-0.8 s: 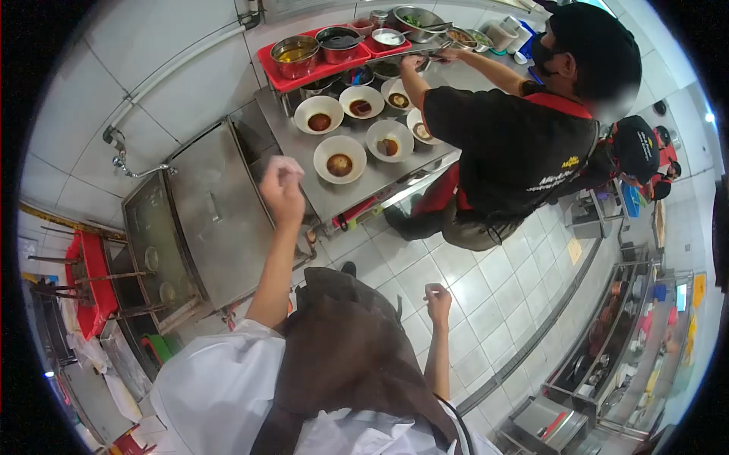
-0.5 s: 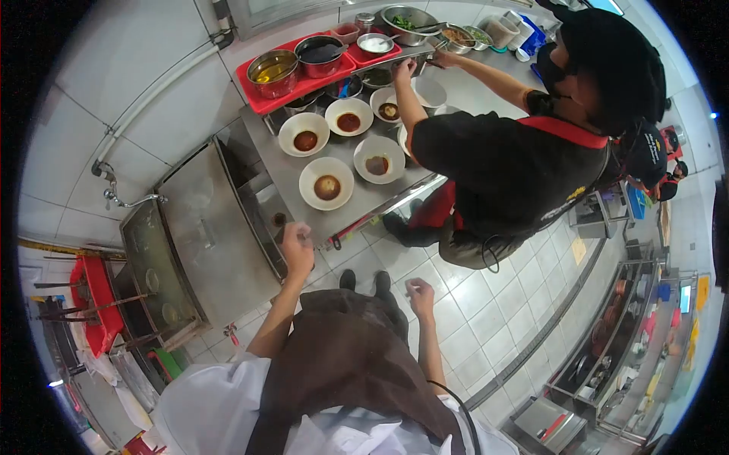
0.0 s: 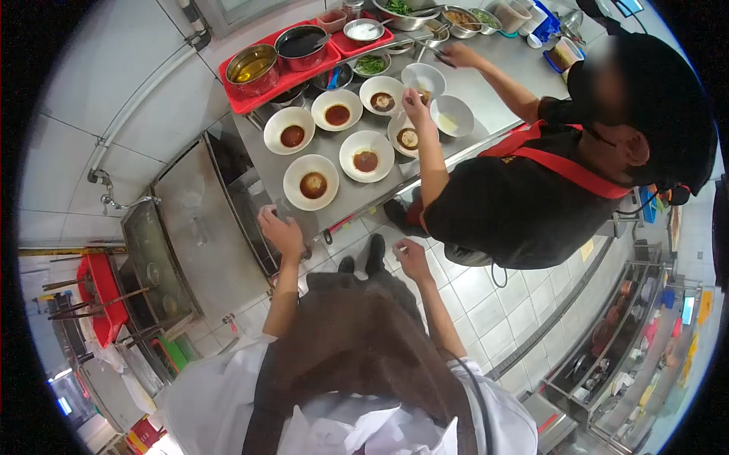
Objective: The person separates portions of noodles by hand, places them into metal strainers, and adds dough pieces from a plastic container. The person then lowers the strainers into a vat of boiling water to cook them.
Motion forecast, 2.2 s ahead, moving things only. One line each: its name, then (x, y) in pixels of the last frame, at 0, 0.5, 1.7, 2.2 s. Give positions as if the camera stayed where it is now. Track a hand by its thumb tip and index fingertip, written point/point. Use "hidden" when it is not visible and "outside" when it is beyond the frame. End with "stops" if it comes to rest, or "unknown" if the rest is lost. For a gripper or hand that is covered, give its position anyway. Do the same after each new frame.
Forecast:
left hand: (285, 218)/(274, 207) (289, 210)/(277, 200) (312, 214)/(286, 202) (296, 195)/(314, 185)
right hand: (394, 248)/(395, 246) (387, 225)/(388, 222) (375, 215)/(374, 216) (311, 208)/(305, 174)

